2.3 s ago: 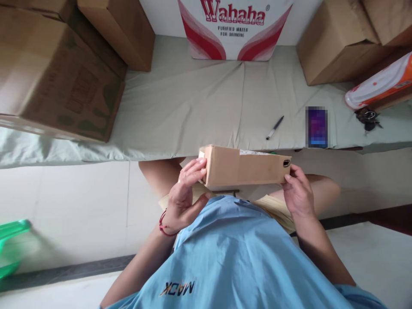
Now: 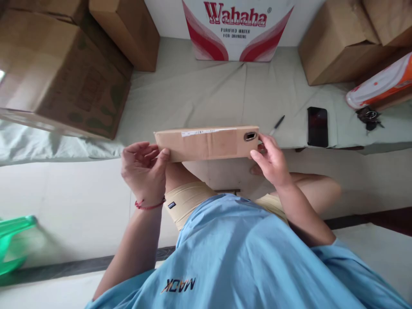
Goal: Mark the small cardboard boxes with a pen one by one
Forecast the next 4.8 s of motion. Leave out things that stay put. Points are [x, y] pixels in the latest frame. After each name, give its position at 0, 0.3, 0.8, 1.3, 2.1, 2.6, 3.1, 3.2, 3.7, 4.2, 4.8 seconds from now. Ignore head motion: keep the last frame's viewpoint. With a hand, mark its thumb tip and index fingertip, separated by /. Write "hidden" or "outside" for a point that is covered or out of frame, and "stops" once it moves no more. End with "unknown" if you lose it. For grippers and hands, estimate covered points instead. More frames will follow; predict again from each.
taped cardboard box with white label: [207, 144] [209, 131] stops
black and clear pen: [277, 124] [277, 124] [277, 127] [275, 121] [270, 100] [263, 102] [274, 104] [272, 104] [266, 106] [267, 107] [272, 109]
left hand: [170, 149]/[150, 145] [188, 148]/[168, 132] [217, 145]/[223, 117] [235, 140]/[241, 128] [240, 140]/[247, 129] [240, 139]/[246, 129] stops
right hand: [252, 152]/[252, 135] [265, 131]/[262, 125] [281, 126]/[277, 127] unknown

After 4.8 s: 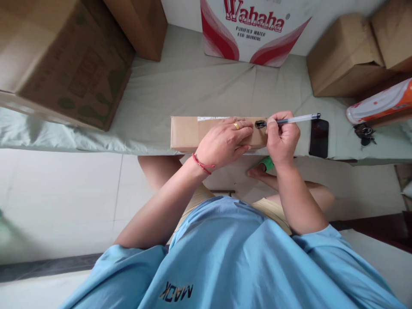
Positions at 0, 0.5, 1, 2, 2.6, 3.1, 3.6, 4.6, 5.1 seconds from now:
black and clear pen: [290, 120] [292, 120] [295, 120] [302, 128] [276, 134] stops
black smartphone: [319, 137] [319, 137] [319, 137] [319, 137] [320, 132] [314, 139] [299, 151] [268, 144] [332, 136]
left hand: [247, 145]/[253, 136] [247, 145]/[254, 136] [247, 145]/[254, 136] [247, 145]/[254, 135] [245, 145]/[253, 134] [246, 145]/[253, 134] [246, 143]/[253, 135] [241, 140]/[247, 112] [245, 141]/[247, 114]
right hand: [270, 115]/[268, 124] [271, 116]/[269, 125] [274, 119]/[272, 127] [290, 118]/[285, 114] [304, 139]/[329, 128] [302, 145]/[324, 145] [289, 156]/[304, 150] [249, 162]/[280, 144] [315, 134]/[331, 130]

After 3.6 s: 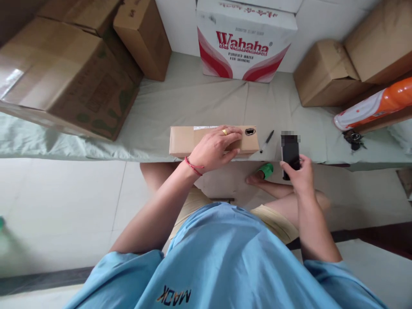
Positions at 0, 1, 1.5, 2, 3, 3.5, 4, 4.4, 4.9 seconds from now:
taped cardboard box with white label: [213, 141] [213, 141] [213, 141] [213, 141] [270, 123] [313, 85] [360, 42] stops
black smartphone: [290, 155] [255, 149] [321, 141] [327, 133] [328, 137] stops
flat cardboard box with printed logos: [144, 38] [144, 38] [144, 38] [144, 38] [144, 38] [144, 38] [144, 38] [144, 38] [154, 44]
left hand: [236, 148]/[243, 141] [231, 146]/[235, 121] [235, 147]/[236, 123] [239, 156]/[240, 123] [225, 153]/[215, 142] [188, 182]/[184, 183] [183, 160]/[175, 158] [176, 88]/[152, 84] [179, 33]/[140, 23]
right hand: [281, 161]/[296, 155] [240, 166]/[267, 148] [305, 139]/[320, 135] [314, 134]/[326, 132] [283, 160]/[296, 143] unknown

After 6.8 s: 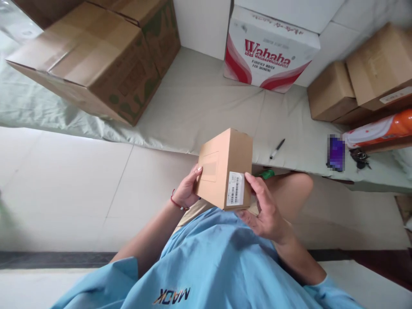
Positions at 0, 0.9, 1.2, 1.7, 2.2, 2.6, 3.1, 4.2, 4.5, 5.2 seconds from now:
black and clear pen: [277, 149] [277, 149] [277, 149] [277, 149] [277, 149] [277, 149] [302, 136] [273, 130] stops
flat cardboard box with printed logos: [225, 169] [245, 163] [260, 173] [260, 186] [238, 175] [235, 156] [239, 148] stops
left hand: [205, 167]/[209, 160] [223, 189]/[213, 156] [227, 193]/[224, 162] [220, 188]/[224, 163] [214, 169]/[203, 159] [212, 152]/[198, 146] [219, 154]/[216, 144] [249, 156]/[250, 148] stops
right hand: [237, 212]/[248, 172] [296, 182]/[281, 166] [286, 179]/[278, 172] [293, 176]/[278, 165] unknown

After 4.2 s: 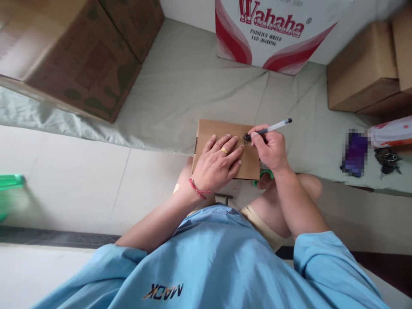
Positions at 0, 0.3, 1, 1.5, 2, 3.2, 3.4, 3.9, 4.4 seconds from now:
black and clear pen: [270, 129] [268, 128] [271, 128] [273, 128] [276, 128] [274, 129] [272, 131] [287, 128] [276, 131]
left hand: [239, 160]/[243, 149] [239, 160]/[244, 149] [239, 160]/[244, 149] [239, 160]/[244, 149] [239, 160]/[244, 149] [240, 160]/[244, 149] [240, 160]/[244, 149] [239, 160]/[243, 149] [219, 162]/[222, 160]
right hand: [251, 132]/[248, 138] [250, 130]/[248, 138] [253, 127]/[250, 133] [256, 127]/[253, 133] [258, 128]/[256, 135] [256, 135]/[254, 142] [254, 136]/[252, 142] [271, 122]/[267, 120] [284, 134]/[285, 119]

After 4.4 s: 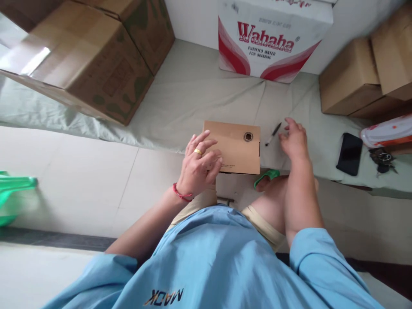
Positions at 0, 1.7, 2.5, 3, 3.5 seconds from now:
black smartphone: [350, 154] [270, 162] [246, 156] [328, 149] [326, 147]
left hand: [221, 157]/[223, 156] [222, 169]/[230, 162] [224, 169]/[231, 161] [221, 168]/[232, 161] [218, 171]/[218, 154]
right hand: [282, 135]/[282, 121] [261, 175]/[280, 161] [239, 170]/[264, 156] [314, 155]/[335, 155] [301, 155]/[322, 140]

